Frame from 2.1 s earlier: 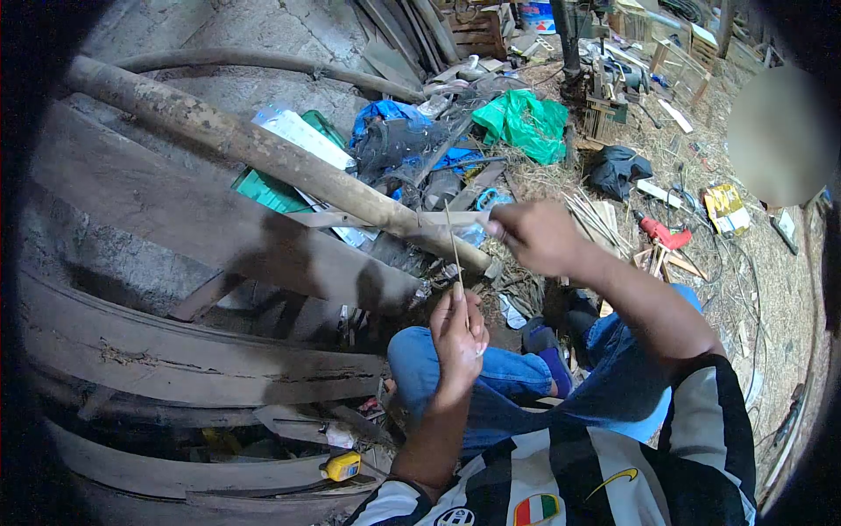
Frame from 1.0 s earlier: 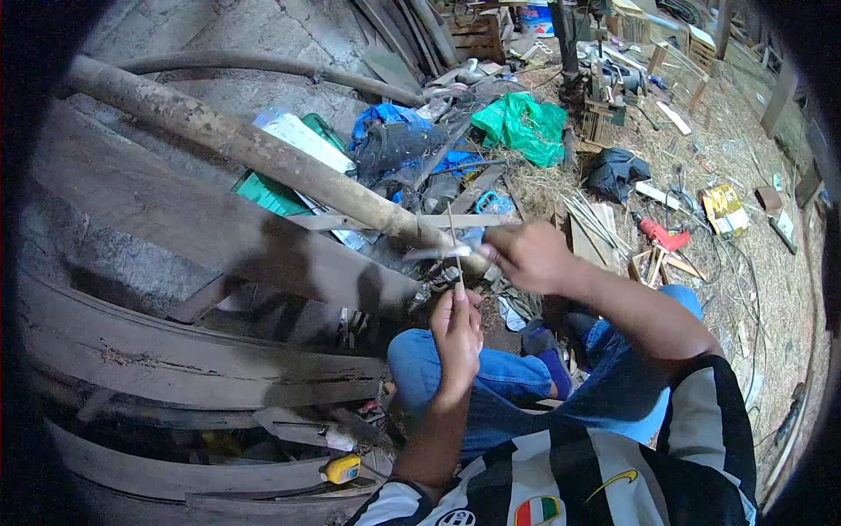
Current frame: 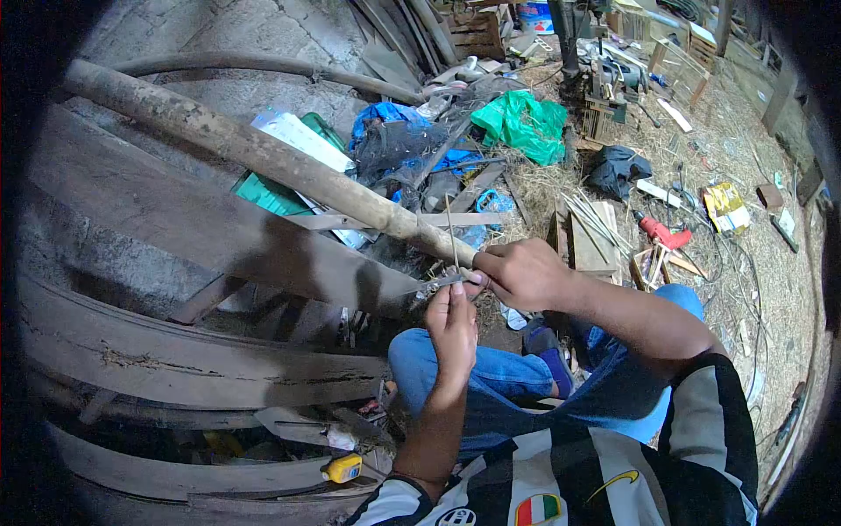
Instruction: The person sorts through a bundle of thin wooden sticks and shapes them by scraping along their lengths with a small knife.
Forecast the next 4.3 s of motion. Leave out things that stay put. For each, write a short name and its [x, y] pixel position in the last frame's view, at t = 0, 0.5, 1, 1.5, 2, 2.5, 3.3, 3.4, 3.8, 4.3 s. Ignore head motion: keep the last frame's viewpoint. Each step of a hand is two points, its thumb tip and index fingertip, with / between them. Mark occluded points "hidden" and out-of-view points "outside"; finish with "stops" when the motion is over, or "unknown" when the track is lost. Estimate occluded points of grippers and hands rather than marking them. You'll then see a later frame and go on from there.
thin wooden stick: [456, 260] [457, 265] [454, 265] [451, 262] [462, 274] [454, 261] [460, 272] [460, 268] [466, 276] [450, 265]
small knife: [463, 276] [473, 242] [474, 221] [460, 275] [497, 177] [460, 275] [468, 249] [464, 276] [495, 193] [459, 276]
left hand: [456, 282]/[474, 292] [452, 289]/[469, 304] [458, 291]/[471, 294] [450, 285]/[466, 286] [463, 300]/[477, 304] [460, 288]/[468, 286] [465, 297]/[469, 296] [465, 296]/[469, 295] [466, 302]/[478, 304] [451, 290]/[463, 289]
right hand: [484, 281]/[488, 269] [500, 249]/[497, 236] [488, 229]/[501, 231] [478, 278]/[488, 266] [512, 184]/[525, 185] [483, 281]/[482, 261] [492, 255]/[496, 244] [489, 275]/[494, 263] [513, 203]/[517, 197] [477, 282]/[488, 270]

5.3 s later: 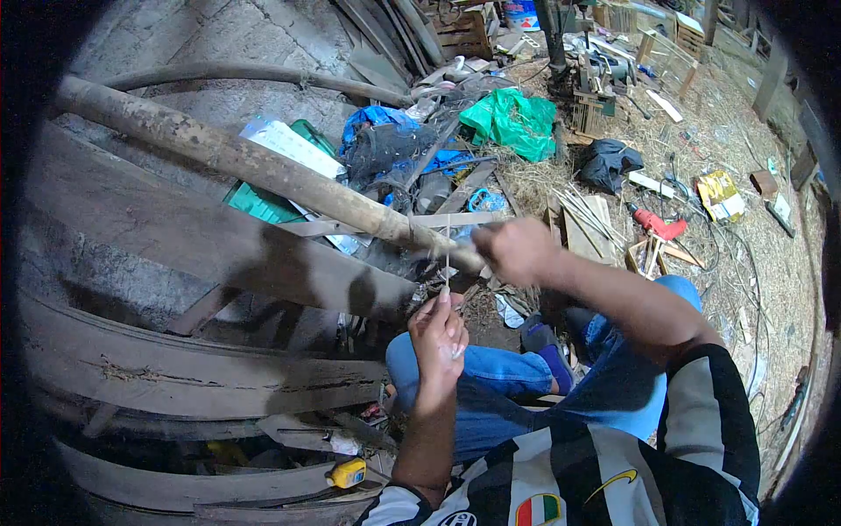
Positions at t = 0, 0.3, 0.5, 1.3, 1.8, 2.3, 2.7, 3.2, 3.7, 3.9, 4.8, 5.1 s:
thin wooden stick: [448, 276] [440, 280] [445, 267] [457, 274] [449, 266] [458, 275] [450, 266] [451, 275] [458, 279] [453, 280] [460, 289] [454, 280]
small knife: [460, 246] [472, 211] [453, 276] [461, 243] [459, 255] [496, 186] [459, 265] [473, 220] [484, 210] [482, 196] [487, 195] [460, 261]
left hand: [440, 295]/[459, 299] [434, 301]/[455, 302] [440, 290]/[459, 293] [447, 297]/[465, 300] [447, 285]/[465, 290] [450, 298]/[466, 303] [443, 285]/[461, 293] [441, 295]/[461, 298] [446, 297]/[465, 303] [447, 299]/[465, 302] [452, 309]/[472, 309] [453, 295]/[469, 296]
right hand: [479, 254]/[484, 244] [486, 214]/[501, 214] [471, 273]/[479, 264] [486, 241]/[493, 235] [476, 255]/[489, 245] [514, 197]/[512, 192] [474, 267]/[485, 257] [483, 226]/[494, 221] [496, 219]/[508, 216] [492, 208]/[505, 206] [499, 203]/[513, 204] [478, 264]/[490, 256]

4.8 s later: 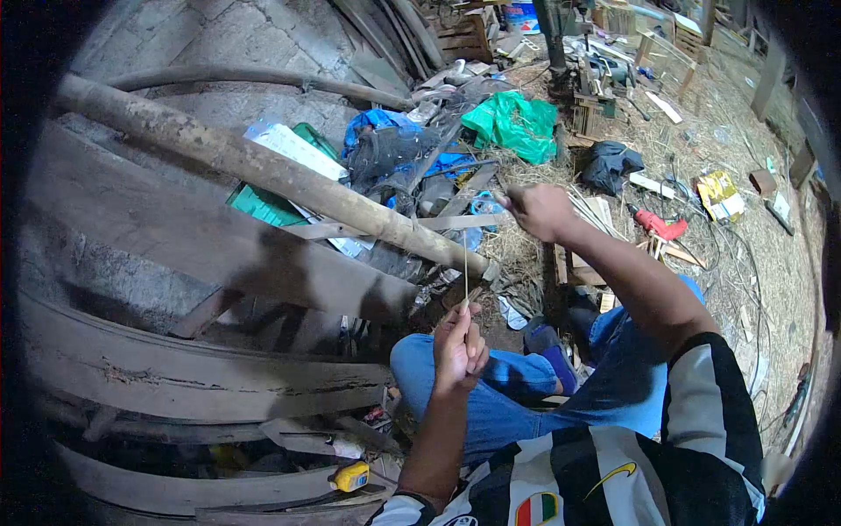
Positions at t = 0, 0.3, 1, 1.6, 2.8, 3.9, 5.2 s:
thin wooden stick: [467, 289] [461, 280] [462, 275] [456, 272] [435, 259] [451, 286] [460, 257]
small knife: [491, 196] [466, 262] [467, 274] [523, 255] [465, 242] [478, 189] [467, 244]
left hand: [458, 309]/[478, 309] [459, 295]/[475, 296] [461, 294]/[475, 294] [458, 291]/[471, 288] [441, 277]/[447, 272] [444, 306]/[462, 302] [459, 264]/[476, 267]
right hand: [504, 204]/[517, 205] [485, 264]/[496, 256] [489, 274]/[497, 266] [526, 255]/[531, 254] [485, 244]/[492, 230] [487, 196]/[495, 203] [485, 244]/[495, 231]

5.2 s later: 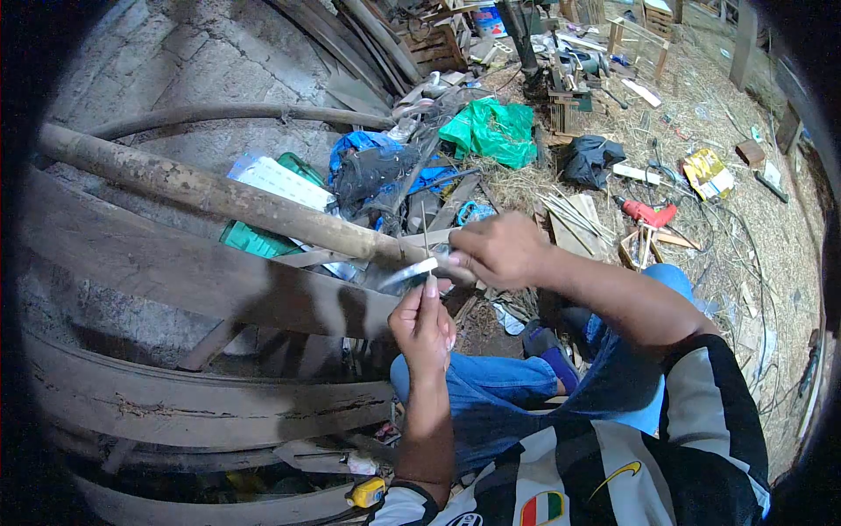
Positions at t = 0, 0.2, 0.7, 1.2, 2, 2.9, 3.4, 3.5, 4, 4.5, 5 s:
thin wooden stick: [431, 276] [435, 282] [438, 282] [455, 279] [441, 293] [435, 303] [436, 300] [438, 299] [438, 306] stops
small knife: [436, 263] [461, 190] [443, 196] [455, 198] [436, 256] [443, 244] [455, 199] [444, 250] [468, 198] [458, 219] [463, 206]
left hand: [430, 283]/[447, 284] [432, 293]/[451, 293] [437, 288]/[451, 286] [455, 287]/[464, 286] [433, 273]/[453, 284] [429, 286]/[448, 300] [435, 287]/[451, 301] [438, 284]/[453, 296] [438, 293]/[452, 306] [445, 292]/[451, 295] [444, 294]/[459, 307]
right hand: [452, 262]/[463, 247] [471, 193]/[484, 196] [452, 211]/[452, 231] [447, 229]/[457, 233] [457, 255]/[470, 245] [462, 244]/[474, 234] [465, 208]/[478, 206] [458, 245]/[472, 237] [476, 201]/[497, 201] [469, 222]/[485, 219] [473, 211]/[491, 211]

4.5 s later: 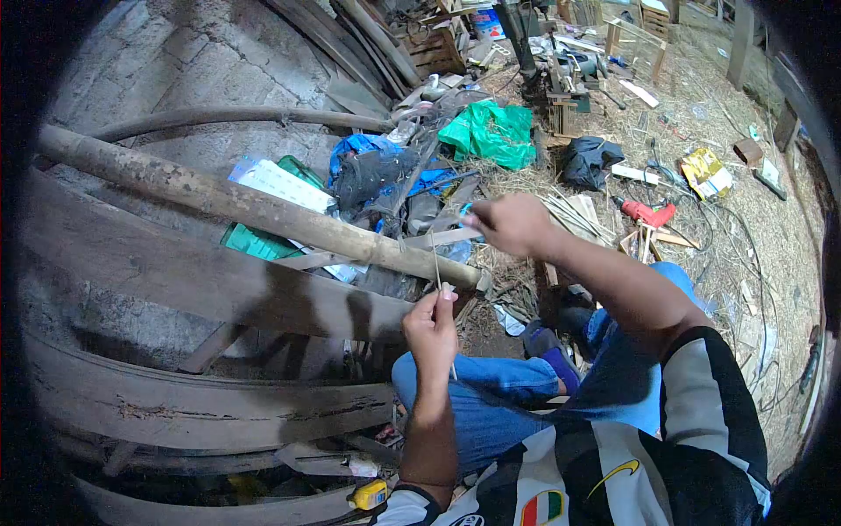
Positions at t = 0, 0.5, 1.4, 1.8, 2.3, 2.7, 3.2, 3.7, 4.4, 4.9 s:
small knife: [459, 220] [464, 207] [448, 235] [454, 197] [438, 268] [456, 234] [445, 252] [452, 223] [445, 264] [454, 240]
left hand: [446, 292]/[452, 295] [446, 293]/[460, 307] [425, 295]/[446, 300] [421, 300]/[441, 302] [425, 297]/[435, 300] [432, 296]/[439, 297] [426, 292]/[435, 294] [431, 287]/[440, 288] stops
right hand: [469, 223]/[486, 219] [474, 211]/[491, 212] [462, 238]/[478, 234] [472, 202]/[485, 201] [455, 259]/[467, 248] [463, 232]/[478, 230] [456, 253]/[471, 247] [462, 227]/[477, 228] [460, 255]/[478, 250] [464, 254]/[478, 244]

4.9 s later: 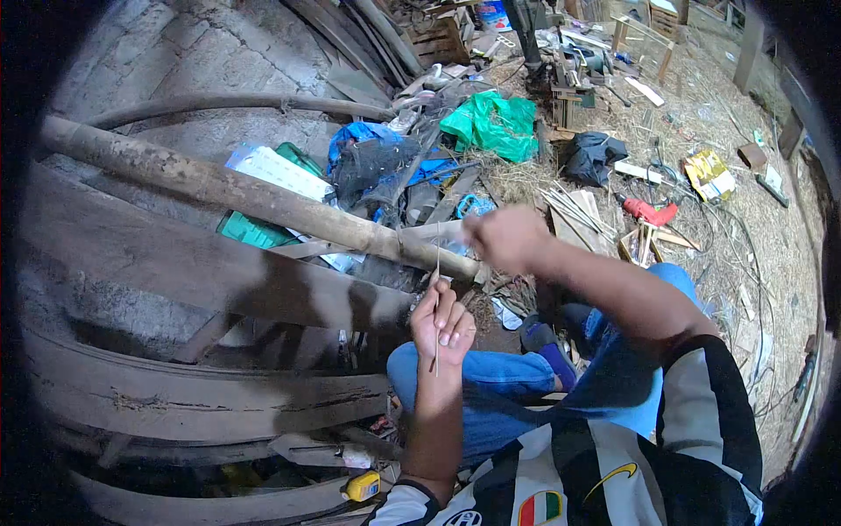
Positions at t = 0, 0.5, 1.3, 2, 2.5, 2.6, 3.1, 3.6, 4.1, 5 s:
thin wooden stick: [438, 300] [444, 298] [428, 266] [440, 252] [439, 267] [432, 269] [441, 266] [440, 266] [443, 265] [437, 272]
small knife: [455, 233] [462, 196] [472, 187] [443, 227] [473, 173] [461, 199] [464, 190] [457, 226] [444, 272] [455, 208]
left hand: [430, 286]/[441, 288] [432, 285]/[451, 286] [335, 313]/[406, 269] [435, 271]/[449, 271] [435, 288]/[449, 284] [430, 286]/[445, 282] [438, 290]/[450, 286] [433, 280]/[445, 277] [441, 285]/[448, 281] [438, 290]/[446, 286]
right hand: [465, 247]/[479, 237] [476, 204]/[498, 209] [467, 214]/[477, 230] [463, 227]/[474, 222] [485, 180]/[500, 180] [471, 203]/[485, 201] [479, 195]/[487, 191] [474, 228]/[486, 222] [462, 270]/[469, 258] [471, 215]/[481, 209]

